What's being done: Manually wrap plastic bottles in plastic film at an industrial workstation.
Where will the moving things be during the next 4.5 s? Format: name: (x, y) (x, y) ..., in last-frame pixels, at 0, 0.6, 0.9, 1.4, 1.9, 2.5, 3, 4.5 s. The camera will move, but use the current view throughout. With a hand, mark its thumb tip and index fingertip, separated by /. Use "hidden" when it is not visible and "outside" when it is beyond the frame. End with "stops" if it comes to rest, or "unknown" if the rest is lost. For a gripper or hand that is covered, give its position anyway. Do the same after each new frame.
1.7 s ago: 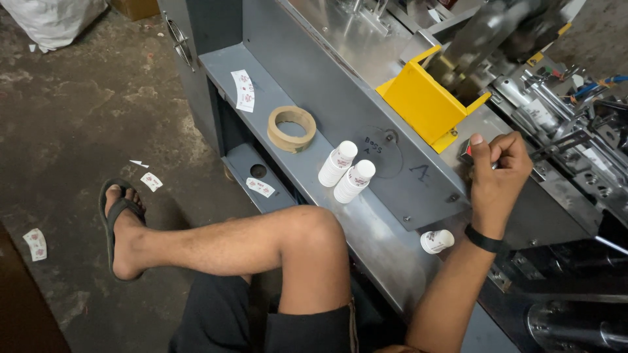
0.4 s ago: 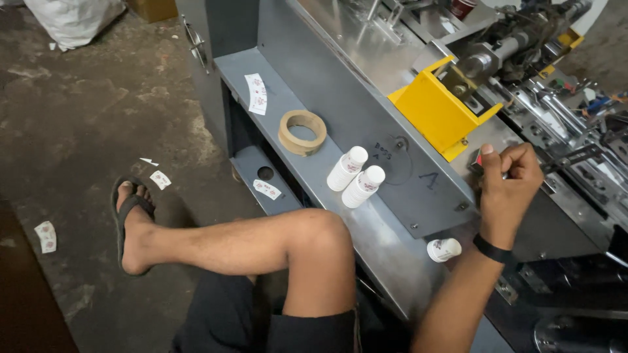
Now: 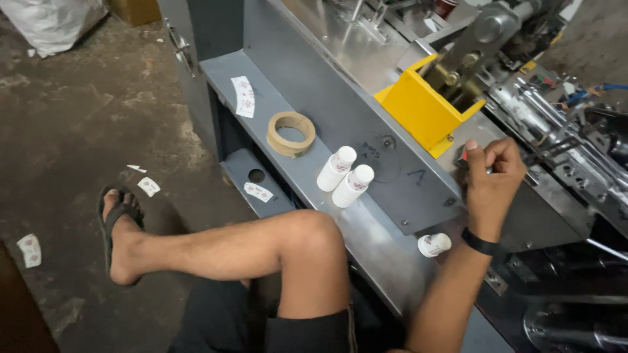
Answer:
right hand: (470, 142)/(484, 166) (479, 157)/(494, 178) (481, 158)/(495, 180) (479, 153)/(494, 174) stops

